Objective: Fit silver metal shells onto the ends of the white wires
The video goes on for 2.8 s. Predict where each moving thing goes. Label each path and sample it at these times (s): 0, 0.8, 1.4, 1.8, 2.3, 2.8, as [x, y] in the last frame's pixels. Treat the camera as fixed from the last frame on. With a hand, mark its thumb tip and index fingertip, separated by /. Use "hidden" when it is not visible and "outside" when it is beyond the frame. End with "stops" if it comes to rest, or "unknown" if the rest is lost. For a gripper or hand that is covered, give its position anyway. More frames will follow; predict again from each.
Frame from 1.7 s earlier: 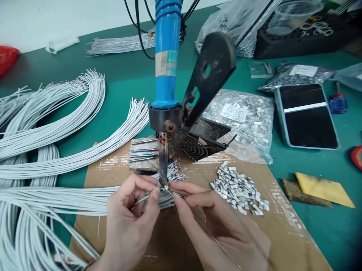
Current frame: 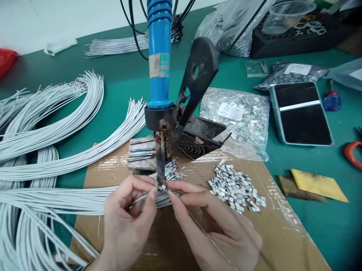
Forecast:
white wire with metal connector: [142, 197] [144, 213] [147, 231] [146, 237] [149, 242] [151, 245]
thin solder wire: [209, 237] [207, 241] [216, 259] [218, 269] [256, 249] [285, 233]
left hand: [156, 186]/[156, 195] [160, 201]/[157, 210] [157, 219]/[153, 234] [160, 233]/[152, 243] outside [117, 222]/[114, 219]
right hand: [174, 193]/[174, 206] [173, 196]/[170, 208] [166, 211]/[179, 242] [167, 216]/[174, 242] unknown

